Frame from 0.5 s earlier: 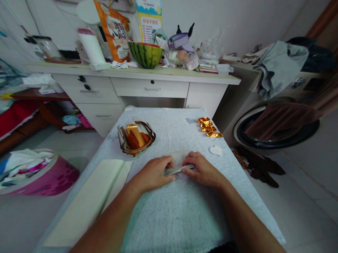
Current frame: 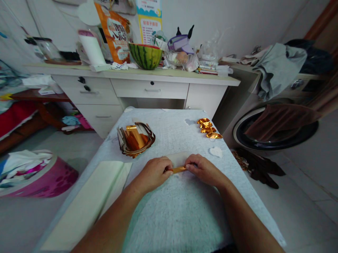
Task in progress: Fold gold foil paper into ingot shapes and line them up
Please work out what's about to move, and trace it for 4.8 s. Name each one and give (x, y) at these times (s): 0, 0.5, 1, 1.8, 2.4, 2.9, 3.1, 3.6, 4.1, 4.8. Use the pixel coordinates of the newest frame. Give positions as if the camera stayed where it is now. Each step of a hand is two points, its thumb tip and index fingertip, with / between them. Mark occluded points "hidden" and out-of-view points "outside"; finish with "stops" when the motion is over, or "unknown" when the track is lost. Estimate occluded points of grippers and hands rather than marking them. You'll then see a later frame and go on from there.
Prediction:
left hand: (169, 172)/(171, 174) (168, 166)/(171, 166) (166, 169)/(169, 163) (166, 169)/(170, 171) (168, 168)/(172, 170) (173, 170)/(174, 171) (174, 169)/(175, 169) (172, 170)/(176, 169) (169, 169)/(163, 158) (169, 168)/(167, 160)
right hand: (187, 166)/(186, 169) (184, 165)/(185, 165) (185, 165)/(185, 164) (184, 164)/(185, 164) (185, 165)/(185, 163) (186, 164)/(185, 157) (189, 163)/(188, 157) (187, 163)/(190, 159) (186, 163)/(190, 161) (186, 163)/(187, 155)

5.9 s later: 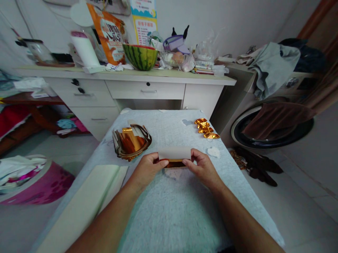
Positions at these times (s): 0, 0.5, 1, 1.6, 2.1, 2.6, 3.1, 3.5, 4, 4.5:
gold foil paper sheet with white backing: (174, 157) (176, 154) (177, 156) (180, 157) (182, 160) (174, 157) (173, 161) (173, 162) (176, 162) (176, 164)
left hand: (170, 161)/(171, 156) (168, 159)/(168, 160) (169, 160)/(168, 163) (173, 166)/(173, 167) (175, 171)/(177, 175) (165, 157)/(161, 160) (163, 163)/(162, 153) (165, 165)/(165, 159) (170, 169)/(174, 170) (171, 169)/(175, 169)
right hand: (184, 160)/(187, 162) (184, 157)/(181, 152) (181, 158)/(179, 154) (179, 160)/(178, 157) (180, 160)/(179, 160) (182, 160)/(183, 158) (185, 161)/(185, 156) (185, 162)/(184, 158) (184, 161)/(184, 157) (185, 164)/(180, 164)

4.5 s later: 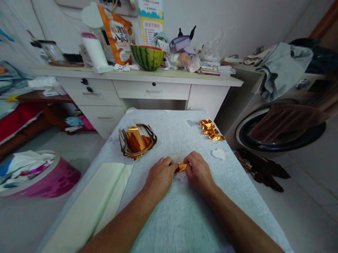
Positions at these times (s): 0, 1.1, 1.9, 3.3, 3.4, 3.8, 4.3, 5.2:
left hand: (175, 169)/(179, 170) (167, 172)/(176, 164) (165, 172)/(176, 164) (164, 160)/(167, 161) (162, 159)/(166, 160) (163, 161)/(174, 152) (172, 178)/(175, 176) (172, 175)/(174, 176)
right hand: (189, 165)/(184, 165) (174, 169)/(183, 163) (195, 165)/(194, 161) (189, 165)/(185, 165) (189, 165)/(185, 166) (189, 163)/(185, 164) (185, 176)/(180, 176) (183, 177)/(182, 177)

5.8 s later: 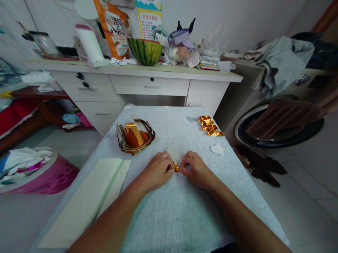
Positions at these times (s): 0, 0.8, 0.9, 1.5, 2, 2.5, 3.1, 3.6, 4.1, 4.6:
gold foil paper sheet with white backing: (176, 162) (176, 163) (176, 163) (176, 163) (176, 162) (176, 162) (176, 164) (177, 162) (175, 159) (172, 151)
left hand: (173, 169)/(172, 173) (171, 168)/(172, 172) (172, 168)/(172, 172) (171, 168)/(171, 171) (171, 170)/(171, 171) (171, 169)/(171, 171) (171, 169)/(171, 171) (170, 169)/(171, 169) (171, 168)/(171, 142) (168, 153)/(161, 136)
right hand: (181, 168)/(182, 170) (181, 167)/(183, 170) (181, 167)/(183, 170) (181, 166)/(183, 169) (181, 167)/(181, 166) (177, 169)/(180, 167) (186, 169)/(180, 162) (183, 165)/(185, 155) (182, 169)/(184, 160) (184, 158)/(193, 140)

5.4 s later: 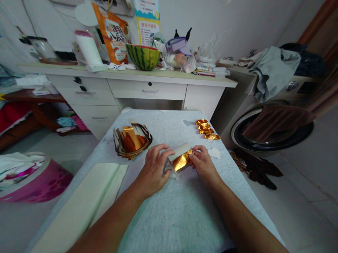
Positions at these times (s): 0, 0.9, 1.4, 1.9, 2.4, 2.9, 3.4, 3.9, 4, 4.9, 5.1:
gold foil paper sheet with white backing: (181, 157) (178, 166) (177, 167) (176, 167) (174, 167) (174, 166) (174, 166) (173, 166) (173, 166) (176, 168) (176, 166)
left hand: (165, 169)/(173, 155) (172, 178)/(174, 182) (172, 178)/(174, 181) (170, 178)/(171, 180) (169, 174)/(170, 178) (168, 174)/(168, 178) (167, 174)/(168, 175) stops
right hand: (189, 154)/(194, 150) (185, 164)/(183, 161) (182, 180)/(178, 176) (177, 177)/(177, 178) (178, 172)/(178, 175) (178, 172)/(179, 175) (178, 172)/(179, 173) (175, 174)/(177, 173) (174, 175)/(177, 173) (186, 175)/(173, 164) (188, 174)/(178, 163)

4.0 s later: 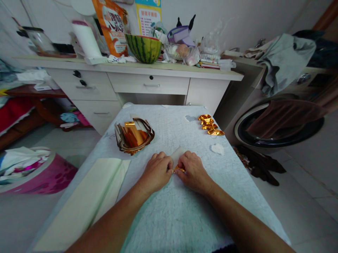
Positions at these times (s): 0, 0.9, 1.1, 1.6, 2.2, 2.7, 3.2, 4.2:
gold foil paper sheet with white backing: (176, 162) (179, 163) (179, 162) (180, 160) (179, 163) (181, 152) (174, 151) (171, 165)
left hand: (171, 170)/(171, 170) (169, 170)/(171, 171) (169, 170)/(171, 170) (172, 170)/(172, 168) (173, 170)/(170, 148) (174, 157)/(162, 138) (163, 149)/(159, 145) (167, 153)/(171, 151)
right hand: (177, 170)/(180, 168) (189, 171)/(176, 160) (191, 169)/(181, 159) (187, 158)/(187, 153) (190, 160)/(185, 150) (191, 152)/(190, 145) (186, 160)/(187, 146) (185, 177)/(174, 171)

